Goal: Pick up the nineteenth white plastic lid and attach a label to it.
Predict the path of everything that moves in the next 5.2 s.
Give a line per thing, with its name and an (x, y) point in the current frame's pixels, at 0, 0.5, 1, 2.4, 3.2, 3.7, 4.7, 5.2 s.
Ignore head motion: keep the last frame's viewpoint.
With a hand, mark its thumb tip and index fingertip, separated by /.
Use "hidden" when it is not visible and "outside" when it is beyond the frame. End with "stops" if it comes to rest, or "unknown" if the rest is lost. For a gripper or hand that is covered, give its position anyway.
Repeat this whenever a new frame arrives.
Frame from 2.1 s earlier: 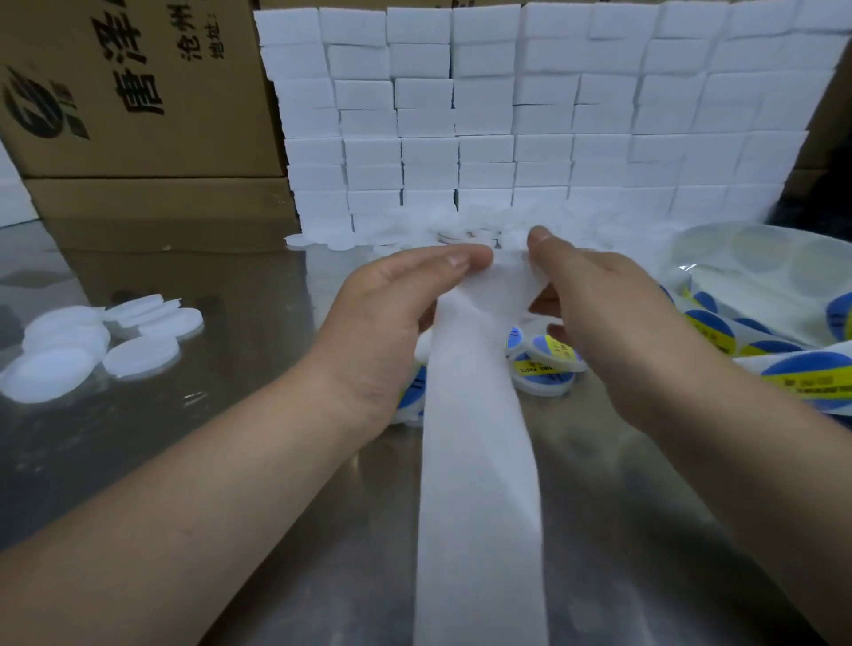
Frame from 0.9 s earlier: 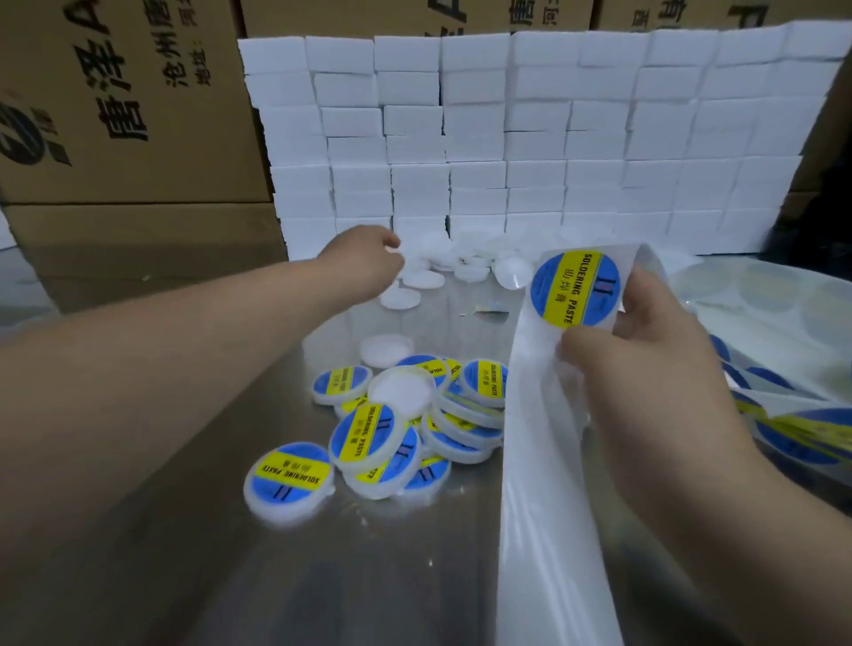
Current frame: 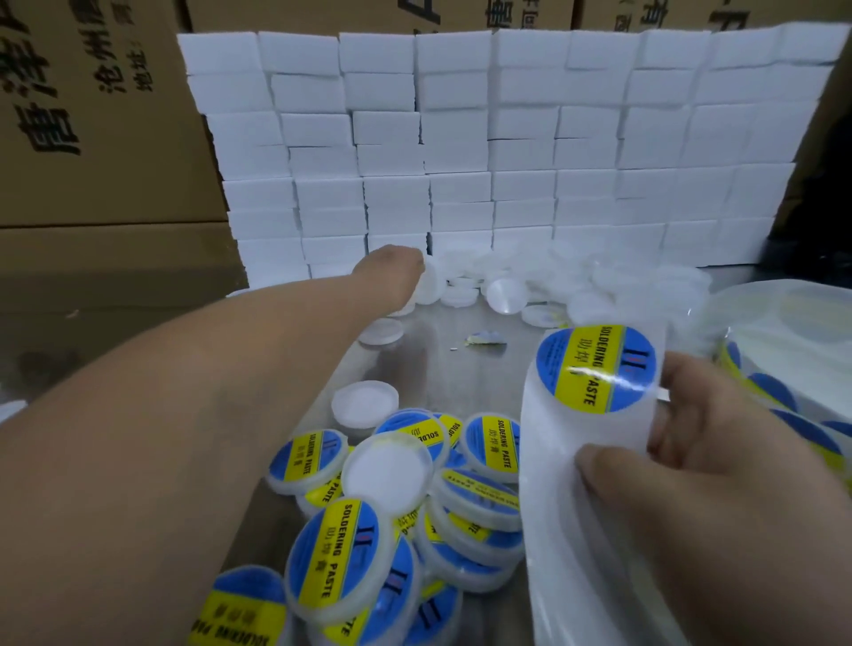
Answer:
long white backing strip of round labels: (593, 494) (587, 497) (604, 567) outside outside outside outside outside
white plastic lid: hidden (426, 255) hidden hidden hidden (381, 411) (436, 452) (436, 454)
round blue and yellow label: (578, 359) (556, 368) (515, 398) (340, 344) (487, 392) (451, 451) (448, 459) (449, 462)

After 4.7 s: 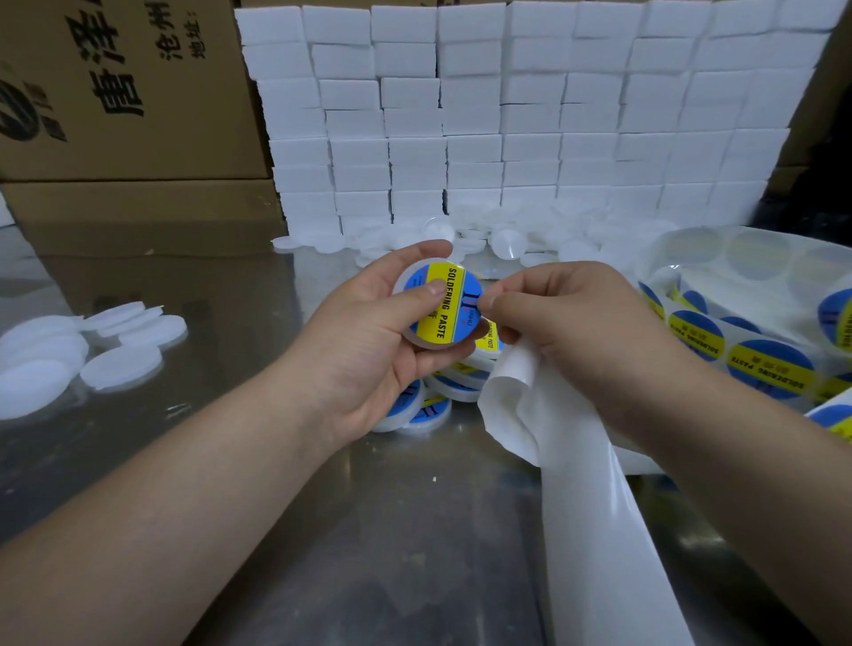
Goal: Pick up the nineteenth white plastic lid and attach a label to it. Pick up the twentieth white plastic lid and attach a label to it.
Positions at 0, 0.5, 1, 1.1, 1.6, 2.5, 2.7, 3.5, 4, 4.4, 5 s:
long white backing strip of round labels: (566, 420) (566, 421) (565, 422) (568, 423) (541, 427) (495, 377) (488, 376) (459, 349) (546, 329) (529, 318) (517, 318)
white plastic lid: (437, 304) (437, 305) (442, 307) (444, 310) (433, 332) hidden hidden hidden (396, 339) stops
round blue and yellow label: (443, 302) (443, 304) (446, 308) (448, 311) (437, 330) hidden hidden hidden (392, 336) stops
round blue and yellow label: hidden hidden hidden hidden hidden hidden hidden (504, 275) (572, 240) (546, 265) (541, 268)
left hand: (448, 278)/(460, 242) (450, 279)/(464, 245) (459, 291)/(482, 252) (462, 296)/(491, 261) (438, 261)/(469, 285) (393, 261)/(429, 261) (425, 257)/(473, 264) (444, 312)/(484, 248) (431, 218)/(456, 216) (408, 241)/(413, 212) (428, 234)/(428, 223)
right hand: (468, 292)/(477, 317) (468, 292)/(474, 318) (472, 302)/(479, 330) (473, 302)/(490, 331) (444, 277)/(464, 331) (463, 295)/(439, 216) (465, 305)/(435, 233) (521, 219)/(508, 260) (561, 270)/(550, 208) (555, 312)/(555, 229) (508, 299)/(518, 257)

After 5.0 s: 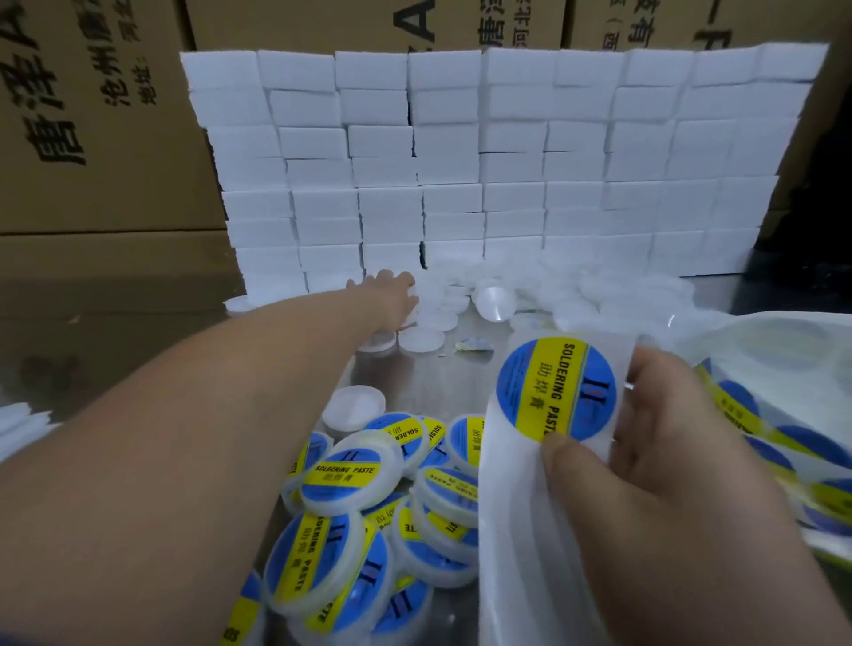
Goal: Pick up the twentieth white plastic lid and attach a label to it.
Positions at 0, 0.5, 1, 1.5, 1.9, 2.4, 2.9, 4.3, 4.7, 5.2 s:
long white backing strip of round labels: (526, 466) (514, 486) (510, 579) (516, 573) (525, 586) (553, 602) (552, 610) (546, 645) (532, 637) (535, 636)
white plastic lid: hidden hidden (403, 498) (333, 463) (279, 436) (309, 463) hidden (398, 476) (403, 486) (402, 484)
round blue and yellow label: (555, 389) (524, 356) (450, 462) (305, 356) (384, 388) (463, 433) (445, 422) (421, 461) (435, 453) (434, 457)
left hand: (404, 294)/(404, 280) (440, 223)/(461, 237) (506, 484)/(494, 477) (250, 332)/(290, 381) (330, 364)/(340, 422) (458, 474)/(379, 448) (431, 462)/(374, 429) (392, 398)/(421, 387) (406, 437)/(436, 385) (415, 426)/(438, 394)
right hand: (511, 436)/(521, 368) (520, 382)/(522, 412) (480, 461)/(453, 486) (509, 457)/(459, 360) (540, 438)/(465, 450) (491, 412)/(485, 464) (480, 422)/(484, 470) (454, 440)/(451, 521) (467, 425)/(471, 509) (470, 423)/(479, 506)

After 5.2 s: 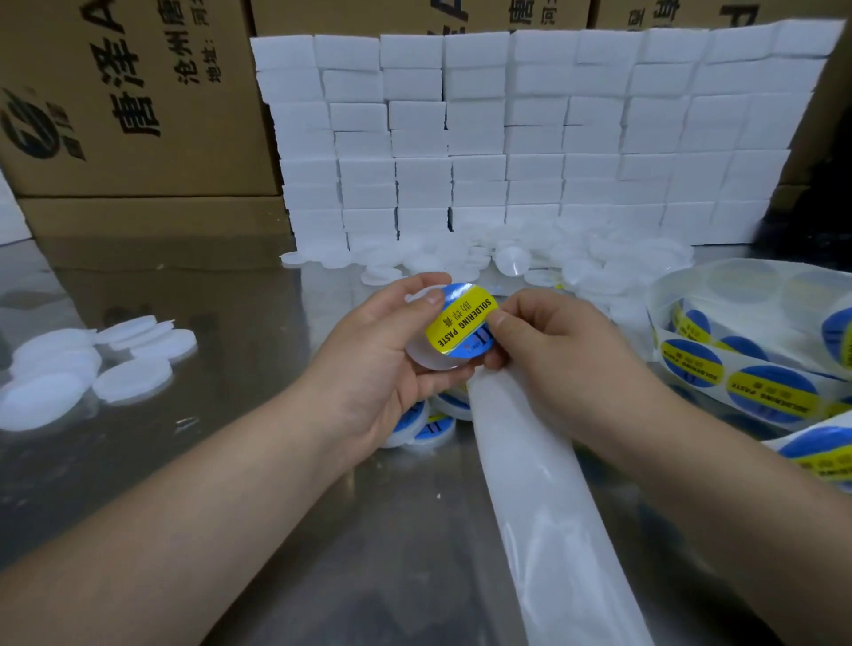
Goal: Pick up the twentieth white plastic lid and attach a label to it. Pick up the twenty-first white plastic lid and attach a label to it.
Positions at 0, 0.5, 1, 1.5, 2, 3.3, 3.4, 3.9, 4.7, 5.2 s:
long white backing strip of round labels: (519, 426) (522, 436) (524, 436) (521, 432) (524, 434) (523, 436) (524, 436) (525, 421) (504, 411) (490, 405)
white plastic lid: (441, 332) (441, 331) (444, 330) (439, 328) (445, 333) (450, 334) (453, 332) (442, 332) (426, 374) (417, 386)
round blue and yellow label: (461, 320) (463, 322) (459, 326) (457, 326) (455, 327) (456, 333) (458, 333) (443, 331) (426, 371) (416, 383)
left hand: (451, 292)/(465, 281) (454, 289)/(464, 274) (459, 298)/(468, 275) (424, 293)/(462, 278) (433, 281)/(470, 283) (462, 305)/(481, 280) (465, 305)/(483, 279) (438, 284)/(465, 279) (415, 328)/(409, 304) (460, 290)/(486, 273)
right hand: (485, 307)/(488, 349) (489, 305)/(486, 347) (482, 306)/(480, 353) (482, 307)/(482, 355) (478, 308)/(477, 352) (476, 313)/(486, 362) (475, 313)/(485, 362) (488, 276)/(496, 335) (490, 331)/(444, 285) (471, 336)/(448, 278)

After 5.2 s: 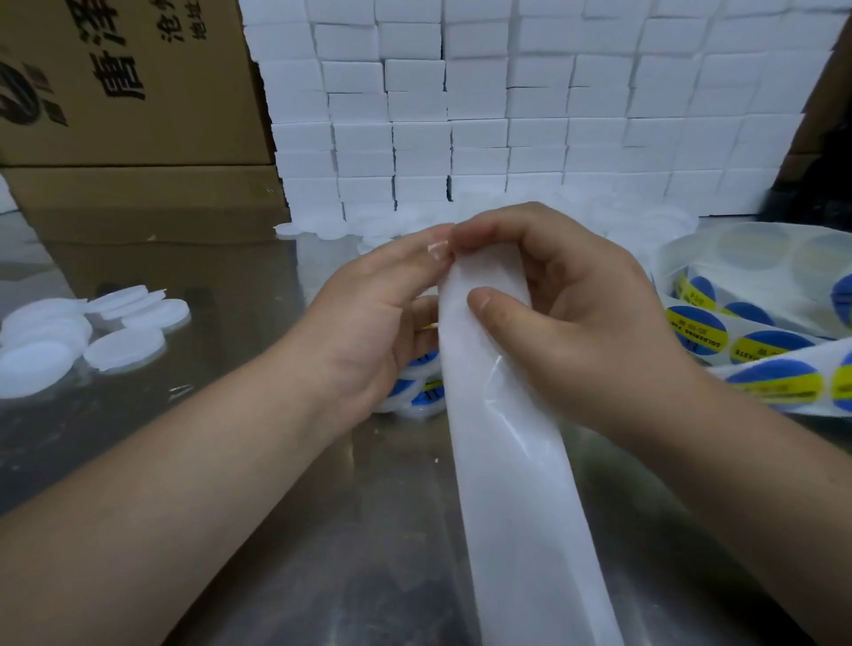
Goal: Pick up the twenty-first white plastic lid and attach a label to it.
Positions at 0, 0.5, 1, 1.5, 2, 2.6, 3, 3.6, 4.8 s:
long white backing strip of round labels: (490, 366) (451, 336) (545, 342) (521, 314) (524, 322) (516, 361) (519, 380) (526, 388) (555, 370)
white plastic lid: hidden hidden hidden hidden (425, 212) (434, 254) (444, 308) (434, 311) (375, 263)
round blue and yellow label: hidden hidden (582, 227) (526, 241) (529, 249) (502, 259) (479, 281) (478, 285) (437, 231)
left hand: (459, 249)/(487, 233) (438, 284)/(461, 194) (445, 236)/(468, 219) (414, 256)/(399, 228) (411, 181)/(407, 198) (482, 261)/(515, 248) (494, 297)/(486, 260) (492, 296)/(496, 299) (414, 220)/(410, 269)
right hand: (470, 294)/(446, 228) (499, 217)/(480, 284) (551, 260)/(545, 217) (513, 276)/(499, 226) (518, 308)/(516, 286) (501, 271)/(505, 295) (497, 293)/(471, 297) (504, 297)/(473, 309) (528, 277)/(474, 277)

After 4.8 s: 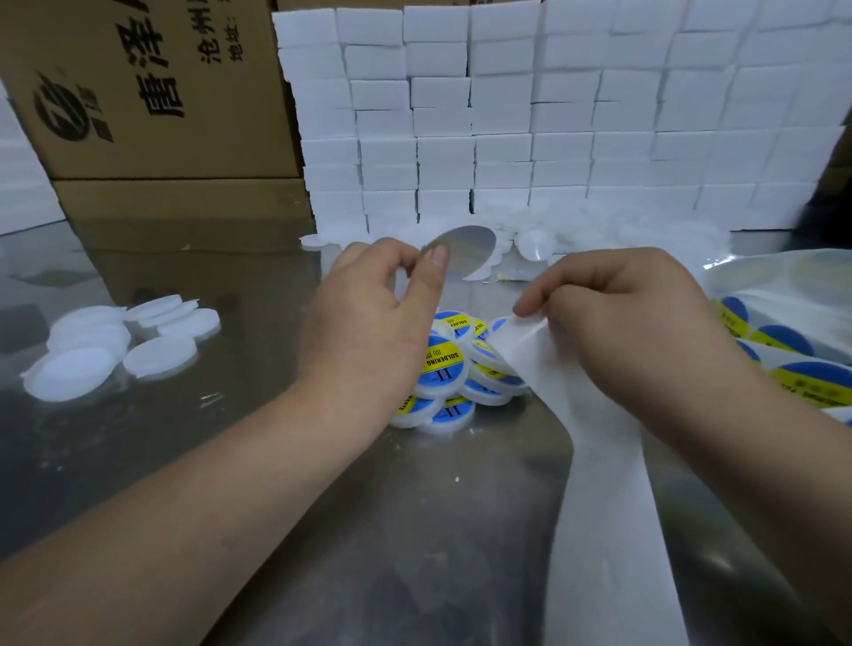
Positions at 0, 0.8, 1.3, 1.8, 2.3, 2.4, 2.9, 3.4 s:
long white backing strip of round labels: (579, 393) (572, 390) (538, 399) (542, 408) (544, 410) (545, 411) (544, 411) (559, 413)
white plastic lid: (401, 282) (408, 277) (427, 282) (450, 295) (455, 297) (455, 298) (460, 302) (427, 255)
round blue and yellow label: (462, 252) (516, 269) (463, 295) (463, 299) (462, 301) (462, 301) (462, 305) (427, 256)
left hand: (439, 240)/(434, 288) (415, 279)/(422, 249) (426, 247)/(467, 228) (479, 277)/(490, 247) (484, 285)/(493, 244) (487, 283)/(494, 244) (490, 284)/(496, 251) (446, 229)/(462, 196)
right hand: (553, 297)/(498, 298) (537, 258)/(534, 295) (485, 290)/(475, 299) (485, 292)/(471, 308) (486, 290)/(476, 319) (487, 290)/(479, 320) (487, 293)/(482, 321) (497, 286)/(532, 329)

